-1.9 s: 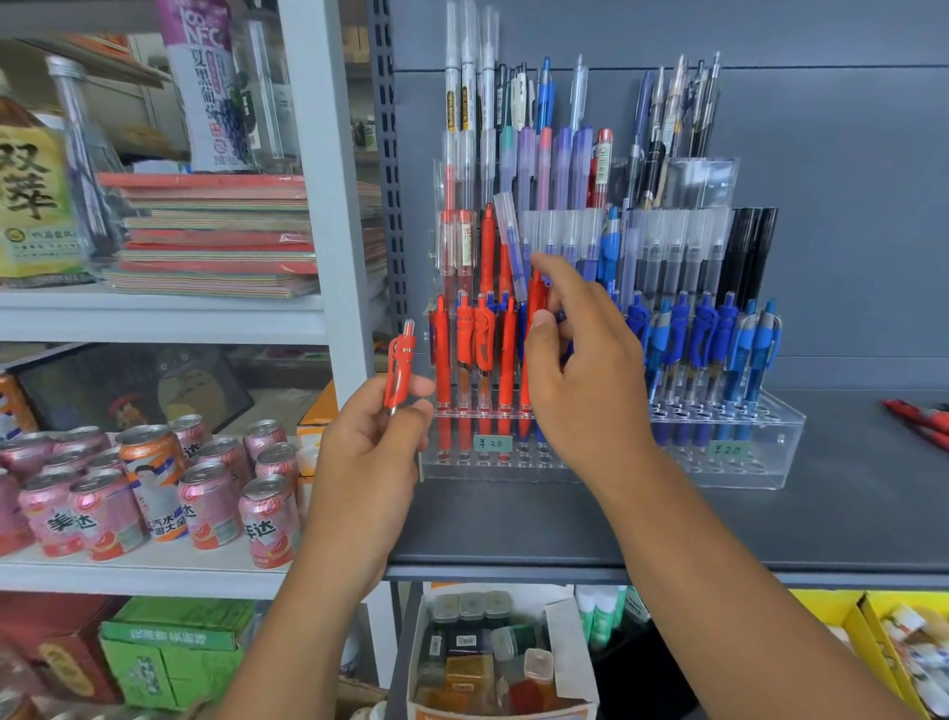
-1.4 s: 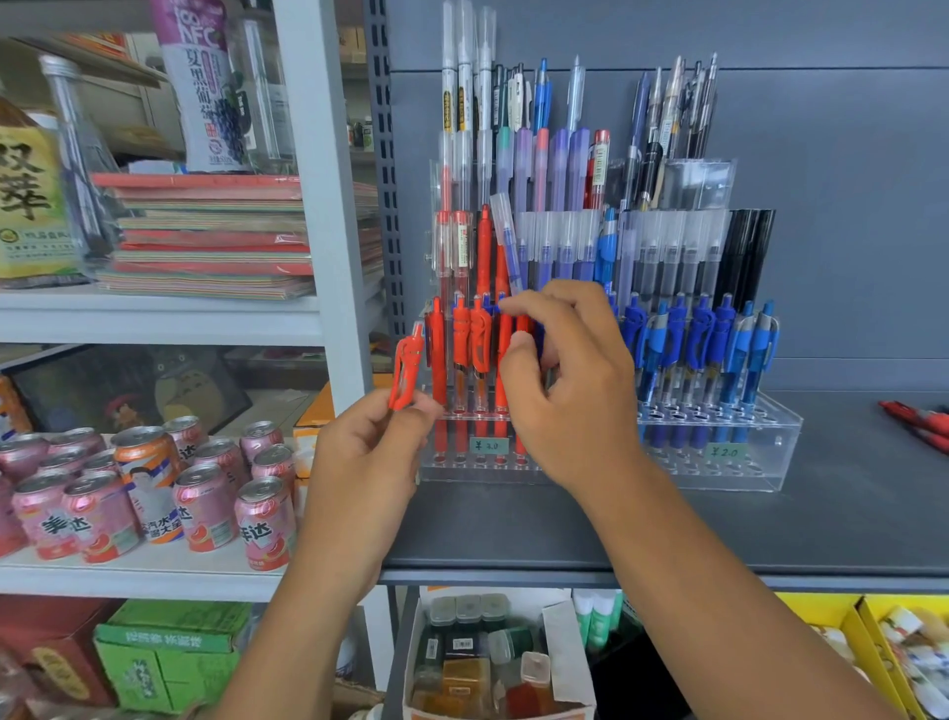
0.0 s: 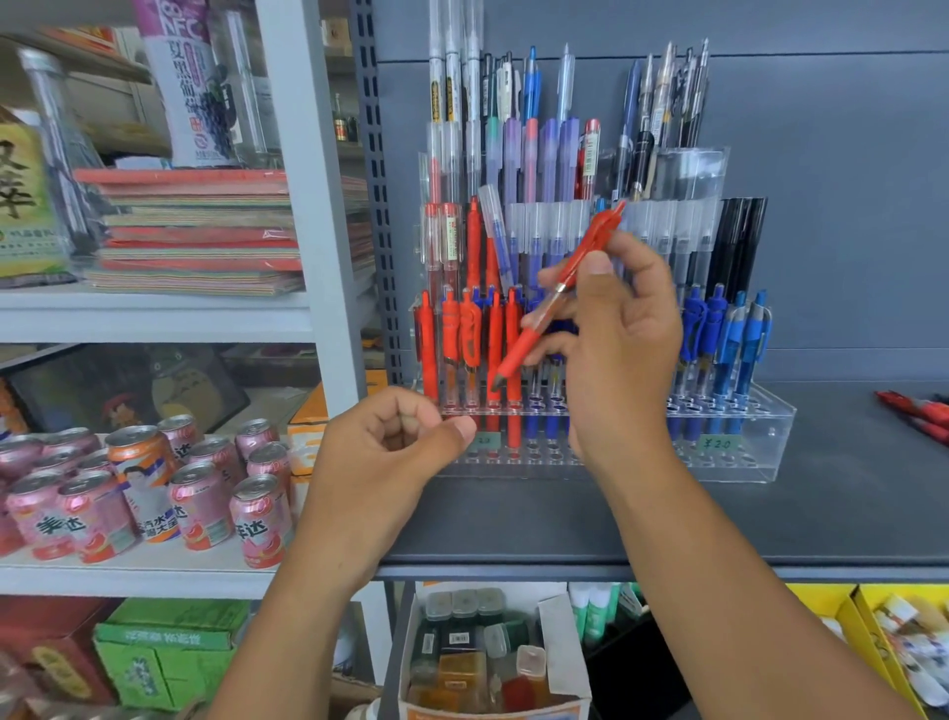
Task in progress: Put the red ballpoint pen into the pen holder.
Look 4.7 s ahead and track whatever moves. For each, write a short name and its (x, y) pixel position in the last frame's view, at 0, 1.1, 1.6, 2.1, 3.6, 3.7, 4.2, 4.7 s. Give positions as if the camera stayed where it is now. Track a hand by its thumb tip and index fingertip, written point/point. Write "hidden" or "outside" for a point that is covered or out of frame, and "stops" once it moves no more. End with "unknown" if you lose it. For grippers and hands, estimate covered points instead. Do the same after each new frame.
red pen with clear barrel: (558, 295) (537, 322) (535, 359) stops
left hand: (468, 417)/(442, 442) (459, 419)/(433, 446) (450, 414)/(426, 440) (448, 413)/(427, 437) (616, 438)/(568, 371) (685, 436)/(627, 356) outside/(945, 391) outside
right hand: (593, 259)/(588, 238) (550, 299)/(545, 236) (564, 324)/(539, 267) (574, 319)/(543, 275) (759, 440)/(741, 374) (827, 447)/(798, 379) outside outside

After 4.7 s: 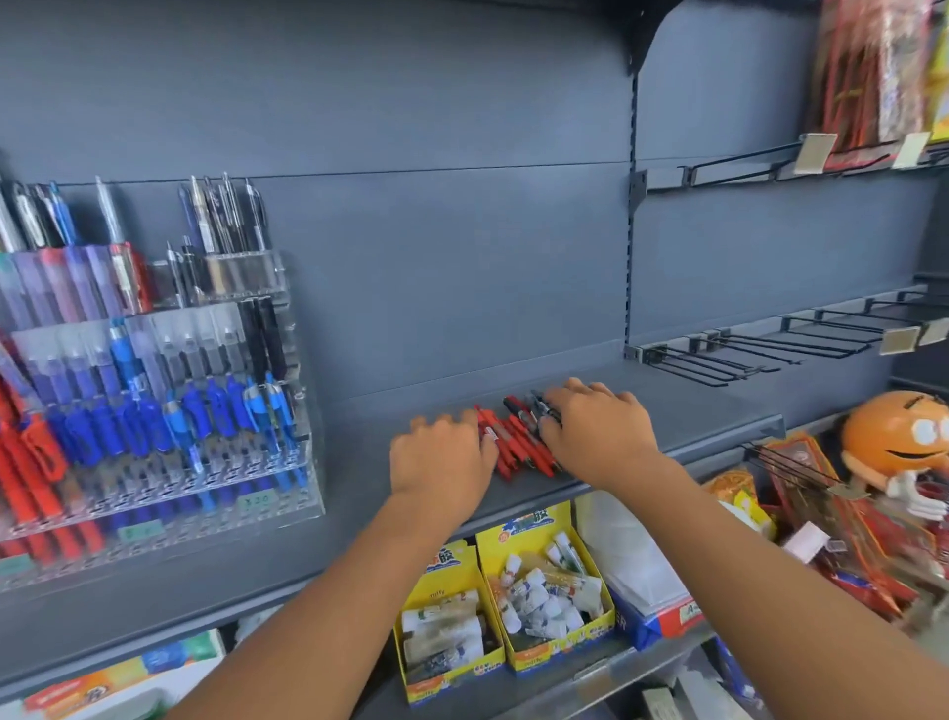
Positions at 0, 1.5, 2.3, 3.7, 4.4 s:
bunch of red pens: (501, 442) (496, 464) (435, 382) (354, 422) (54, 491)
left hand: (489, 429)/(466, 425) (510, 438)/(503, 439) (448, 398)/(449, 376) (366, 424)/(355, 418) (10, 520)/outside
right hand: (546, 412)/(547, 403) (537, 383)/(537, 383) (509, 379)/(503, 375) (392, 370)/(378, 343) (44, 471)/(47, 427)

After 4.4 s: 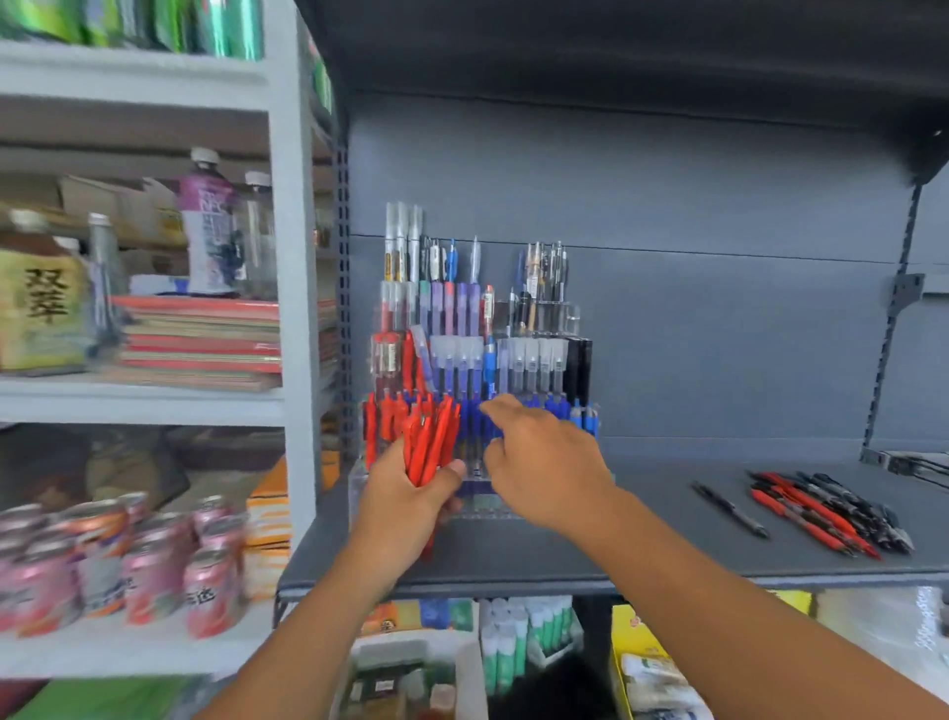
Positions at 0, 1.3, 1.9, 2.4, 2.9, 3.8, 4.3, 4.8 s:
bunch of red pens: (429, 453) (387, 456) stops
solid red ballpoint pen: hidden (439, 414) (475, 396) (461, 432) (457, 453) stops
red pen with silver clip: hidden hidden hidden hidden hidden (446, 398) (482, 401) (478, 425)
left hand: (457, 464)/(453, 451) (423, 471)/(418, 461) (420, 473)/(419, 462) (421, 469)/(400, 485) (417, 468)/(398, 478) (416, 466)/(408, 474) stops
right hand: (493, 435)/(480, 405) (453, 379)/(443, 381) (479, 360)/(482, 327) (461, 401)/(455, 375) (440, 417)/(428, 397) (460, 375)/(459, 368) (491, 374)/(484, 333) (480, 390)/(475, 353)

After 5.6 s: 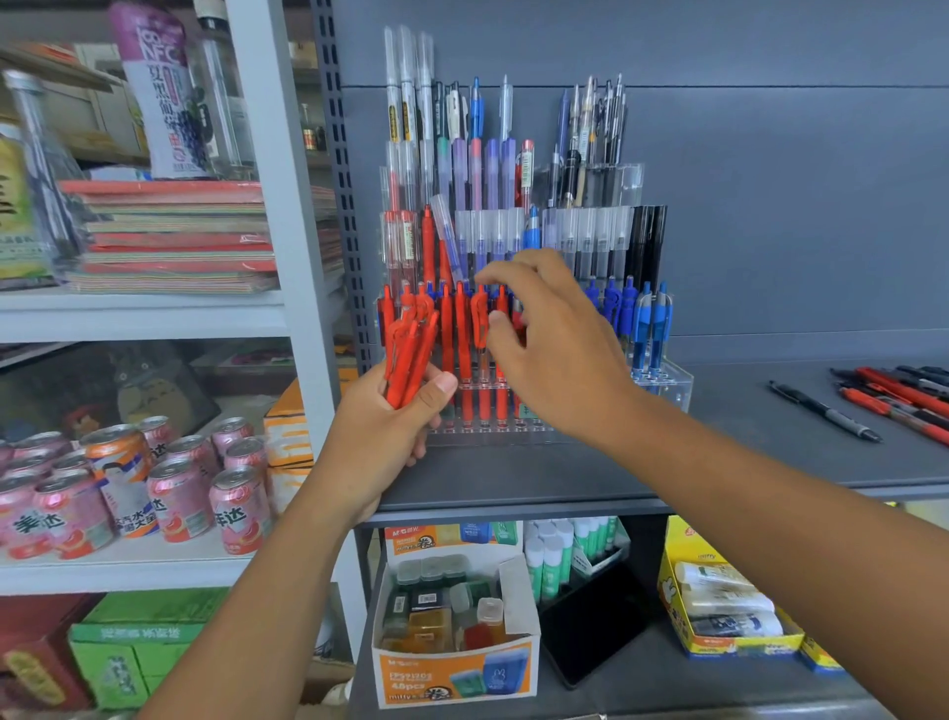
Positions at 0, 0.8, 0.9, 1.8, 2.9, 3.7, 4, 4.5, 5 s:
solid red ballpoint pen: hidden (433, 342) (446, 329) (551, 289) (537, 346) stops
red pen with silver clip: hidden hidden hidden hidden hidden (441, 342) (464, 320) (562, 264) (568, 292)
left hand: (448, 369)/(441, 379) (455, 371)/(442, 383) (451, 370)/(439, 380) (437, 362)/(440, 378) (431, 356)/(440, 373) (444, 367)/(449, 409) (438, 359)/(443, 395) (396, 367)/(426, 390) (420, 355)/(427, 371)
right hand: (494, 309)/(475, 270) (439, 311)/(440, 324) (460, 286)/(460, 296) (565, 243)/(555, 195) (555, 301)/(533, 272) (442, 336)/(428, 342) (488, 281)/(471, 278) (584, 208)/(568, 184) (578, 238)/(574, 201)

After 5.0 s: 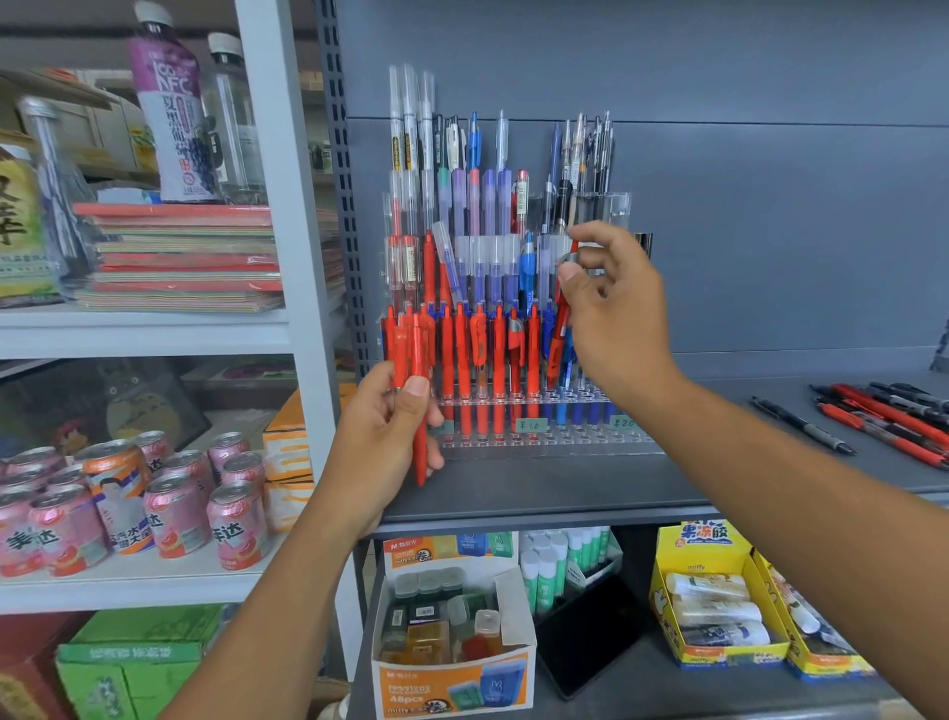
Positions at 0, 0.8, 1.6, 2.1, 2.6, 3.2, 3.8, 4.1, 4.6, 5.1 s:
red pen with silver clip: (562, 315) (550, 365) stops
solid red ballpoint pen: hidden hidden (478, 348) (580, 306) (582, 314) (568, 367) stops
red pen with clear barrel: hidden hidden (435, 384) (438, 390) (448, 396) (449, 394) (455, 390) (524, 314) (609, 297) (596, 320)
left hand: (423, 373)/(429, 387) (433, 391)/(438, 392) (449, 395)/(462, 386) (443, 397)/(471, 392) (448, 409)/(457, 388) (451, 408)/(456, 388) (462, 411)/(459, 388) (450, 401)/(436, 406) (454, 408)/(433, 427) (452, 411)/(431, 425)
right hand: (571, 264)/(567, 230) (551, 322)/(546, 298) (485, 324)/(486, 298) (591, 264)/(589, 220) (594, 272)/(588, 223) (574, 328)/(560, 291) (456, 358)/(447, 345) (550, 278)/(540, 246) (621, 259)/(625, 212) (600, 284)/(602, 236)

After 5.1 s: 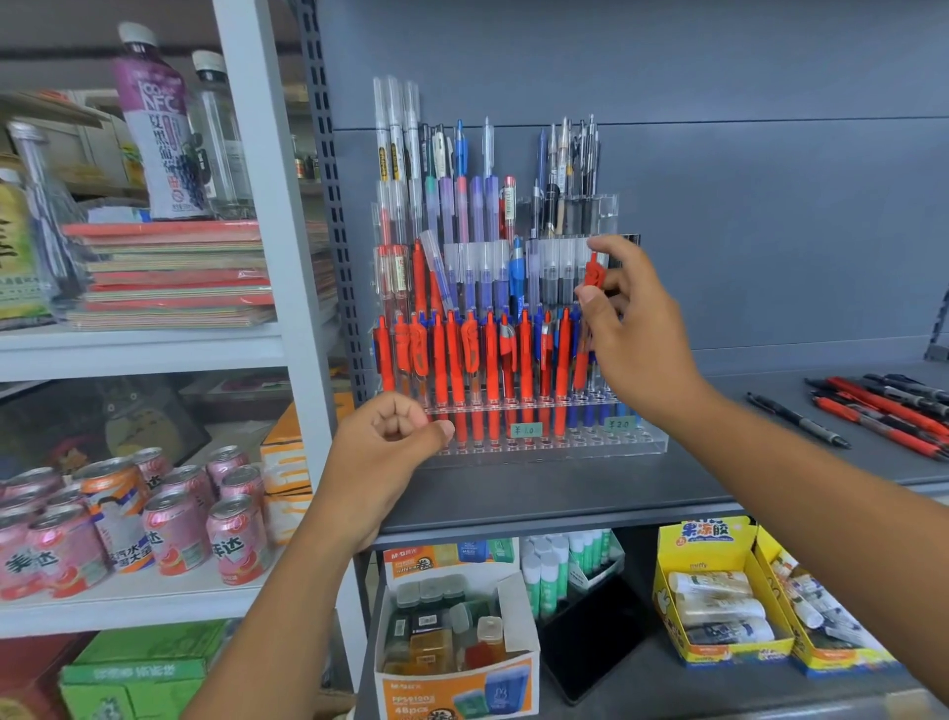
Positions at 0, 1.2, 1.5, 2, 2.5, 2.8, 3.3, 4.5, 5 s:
red pen with clear barrel: (586, 324) (587, 357) (587, 365) stops
left hand: (446, 419)/(425, 434) (461, 413)/(451, 418) (462, 423)/(447, 376) (600, 421)/(570, 373) (800, 417)/(758, 391) (857, 410)/(815, 407) (840, 404)/(805, 406) (871, 392)/(849, 409) outside/(903, 420)
right hand: (588, 287)/(589, 240) (569, 357)/(553, 307) (568, 397)/(557, 348) (693, 417)/(672, 370) (887, 420)/(870, 401) (940, 407)/(928, 411) (883, 396)/(897, 397) (934, 363)/outside outside

